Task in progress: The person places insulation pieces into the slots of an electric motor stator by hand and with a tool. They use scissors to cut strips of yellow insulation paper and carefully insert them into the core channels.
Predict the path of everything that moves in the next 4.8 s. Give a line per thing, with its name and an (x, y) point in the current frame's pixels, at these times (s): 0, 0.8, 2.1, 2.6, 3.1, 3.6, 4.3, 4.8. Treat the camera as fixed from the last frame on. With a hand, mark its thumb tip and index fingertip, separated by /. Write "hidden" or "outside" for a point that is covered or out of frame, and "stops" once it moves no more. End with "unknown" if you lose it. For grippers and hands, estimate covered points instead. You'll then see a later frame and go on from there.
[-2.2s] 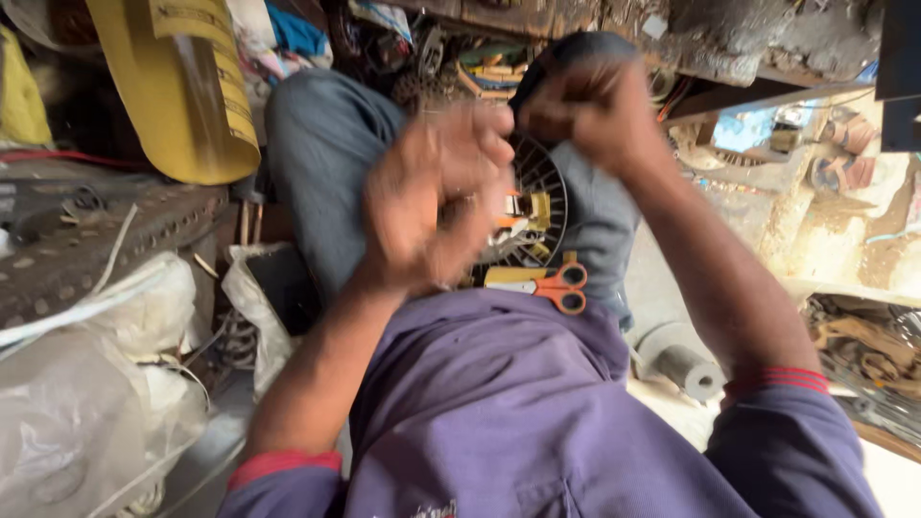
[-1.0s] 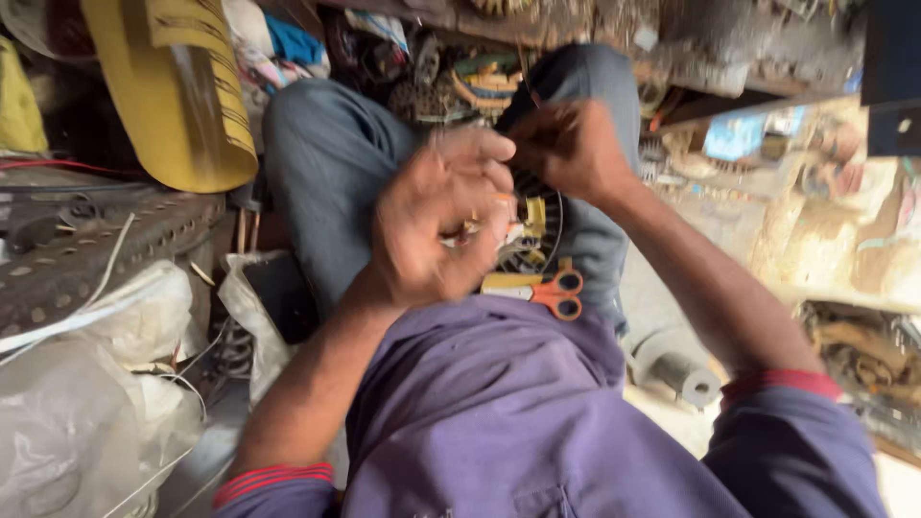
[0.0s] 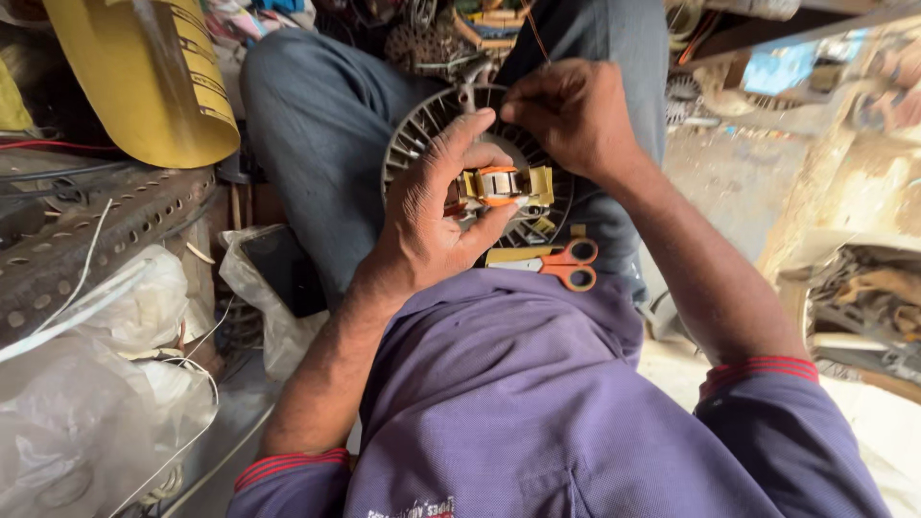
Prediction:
motor stator with shaft and yellow insulation: (486, 187) (489, 200) (489, 200) (491, 204) (492, 196) (509, 184) (512, 203) (519, 190)
thin copper wire: (537, 39) hidden hidden (504, 135) (591, 39) (546, 144) (526, 162) hidden
left hand: (514, 203)/(485, 116) (491, 225)/(504, 208) (499, 219)/(512, 199) (487, 229)/(452, 149) (516, 138)/(505, 130) (520, 184)/(529, 167) (515, 219)/(501, 196) (518, 200)/(522, 183)
right hand: (509, 111)/(514, 105) (600, 181)/(621, 182) (540, 141)/(537, 136) (531, 106)/(532, 95) (582, 110)/(587, 102) (570, 306)/(550, 276) (589, 156)/(616, 136) (543, 201)/(566, 196)

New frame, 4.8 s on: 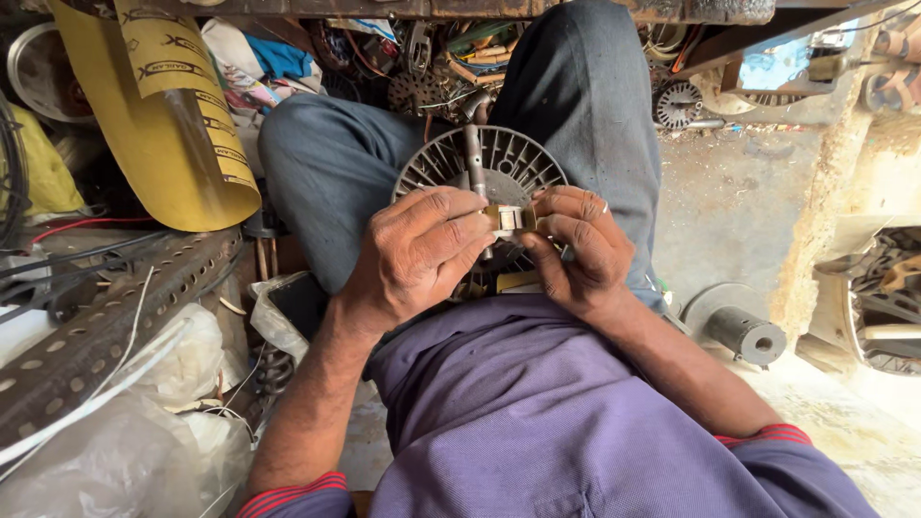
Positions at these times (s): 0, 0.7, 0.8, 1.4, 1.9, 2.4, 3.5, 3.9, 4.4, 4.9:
motor stator with shaft and yellow insulation: (494, 222) (484, 231) (484, 227) (490, 229) (484, 232) (484, 232) (466, 225) (459, 236) stops
thin copper wire: hidden hidden hidden hidden (530, 66) (521, 123) (484, 163) (468, 180) (511, 148) (539, 127)
left hand: (491, 235)/(490, 220) (488, 246)/(486, 236) (483, 247)/(478, 237) (461, 257)/(463, 246) (464, 218)/(445, 200) (496, 289)/(488, 282) (492, 194)/(477, 181) (447, 212)/(437, 210) (487, 266)/(482, 258) (427, 267)/(414, 258)
right hand: (520, 230)/(540, 223) (517, 238)/(518, 215) (515, 237)/(516, 215) (494, 196)/(463, 196) (501, 159)/(499, 143) (532, 253)/(545, 245) (542, 162)/(542, 152) (498, 135)/(497, 137) (535, 100)/(543, 95) (630, 32)/(648, 12)

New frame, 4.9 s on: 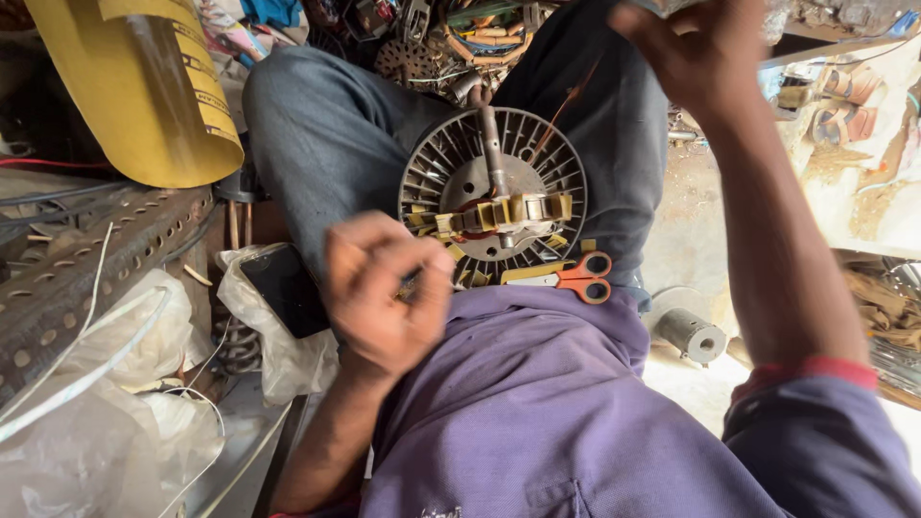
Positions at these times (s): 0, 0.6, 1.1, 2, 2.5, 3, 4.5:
motor stator with shaft and yellow insulation: (502, 214) (505, 203) (515, 211) (501, 237) (498, 248) (506, 257) (484, 227)
orange-handled scissors: (567, 279) (550, 282) (615, 334) (538, 285) (538, 301) (541, 281) (510, 299)
left hand: (448, 246)/(435, 236) (513, 213)/(492, 150) (508, 233)/(502, 191) (506, 225)/(493, 227) (538, 230)/(529, 233) (544, 229)/(539, 232) (454, 237)/(464, 231)
right hand: (662, 25)/(684, 7) (585, 303)/(564, 265) (631, 366)/(606, 302) (543, 322)/(552, 261) (542, 323)/(546, 271) (553, 308)/(564, 285) (547, 336)/(506, 294)

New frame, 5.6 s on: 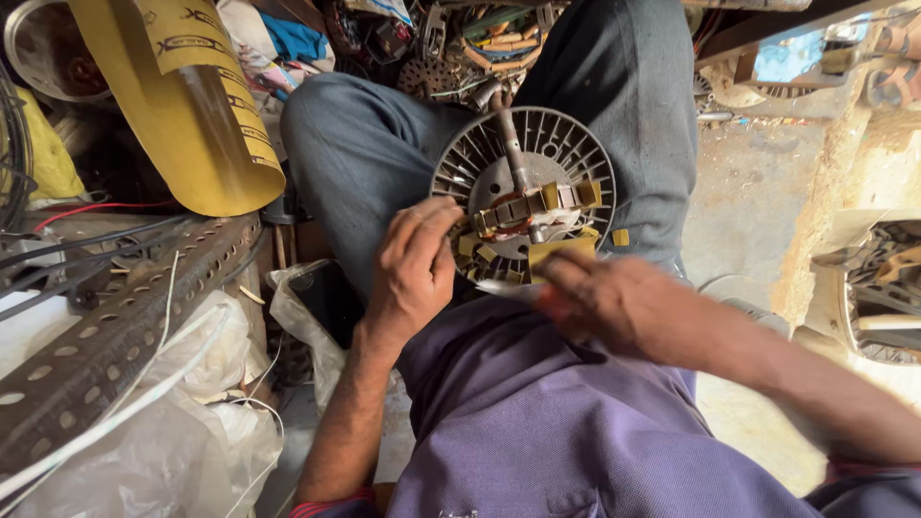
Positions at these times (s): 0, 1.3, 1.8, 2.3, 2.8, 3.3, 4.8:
motor stator with shaft and yellow insulation: (530, 207) (531, 205) (543, 204) (537, 221) (567, 212) (567, 212) (553, 209)
orange-handled scissors: (538, 296) (589, 276) stops
left hand: (448, 224)/(455, 204) (543, 218)/(537, 200) (497, 216)/(491, 187) (576, 165)/(553, 160) (592, 194)/(572, 195) (554, 238)/(546, 233) (575, 234)/(554, 134)
right hand: (552, 310)/(538, 284) (575, 220)/(586, 191) (590, 175)/(560, 135) (611, 177)/(589, 163) (603, 131)/(592, 124) (569, 157)/(557, 153) (552, 150)/(549, 137)

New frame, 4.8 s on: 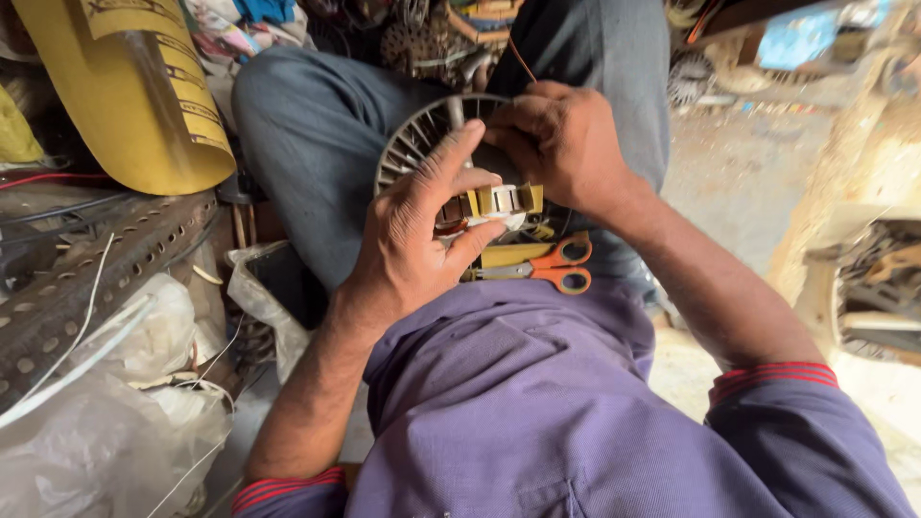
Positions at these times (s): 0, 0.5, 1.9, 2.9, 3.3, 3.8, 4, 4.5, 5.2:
motor stator with shaft and yellow insulation: (479, 203) (468, 208) (479, 200) (479, 200) (455, 208) (477, 220) (467, 205) (471, 203) (491, 210)
thin copper wire: (521, 62) (573, 158) (516, 48) hidden hidden hidden hidden (551, 67) hidden
left hand: (506, 228)/(473, 124) (503, 146)/(489, 130) (498, 231)/(497, 217) (486, 172)/(493, 165) (496, 166)/(483, 150) (497, 172)/(482, 163) (489, 159)/(486, 145) (507, 139)/(500, 131) (510, 184)/(508, 169)
right hand: (497, 140)/(494, 126) (550, 193)/(550, 183) (515, 170)/(555, 159) (559, 287)/(558, 279) (555, 176)/(543, 149) (531, 117)/(528, 107) (553, 278)/(525, 256) (566, 200)/(554, 186) (559, 293)/(554, 282)

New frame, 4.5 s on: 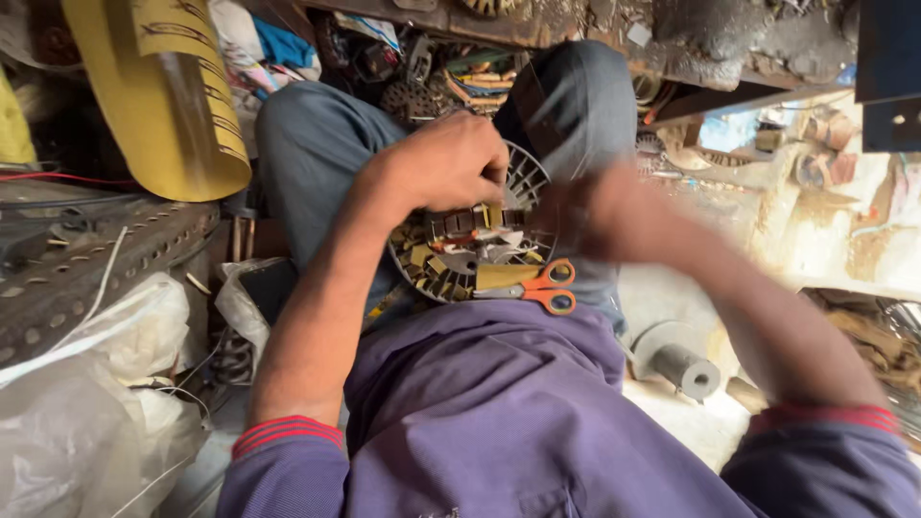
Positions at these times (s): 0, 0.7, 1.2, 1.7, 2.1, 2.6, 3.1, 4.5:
motor stator with shaft and yellow insulation: (481, 222) (501, 226) (473, 225) (466, 234) (508, 218) (508, 218) (506, 222) (520, 232)
thin copper wire: (554, 115) hidden hidden hidden (526, 49) (513, 62) hidden hidden
left hand: (517, 168)/(511, 161) (520, 204)/(519, 191) (508, 184)/(499, 173) (507, 181)/(501, 170) (518, 199)/(502, 197) (496, 260)/(494, 247) (512, 242)/(493, 171) (504, 241)/(503, 215)
right hand: (561, 229)/(550, 216) (556, 306)/(551, 296) (546, 282)/(536, 269) (543, 219)/(531, 206) (529, 152)/(518, 143) (522, 177)/(511, 165) (530, 247)/(540, 212) (554, 220)/(537, 210)

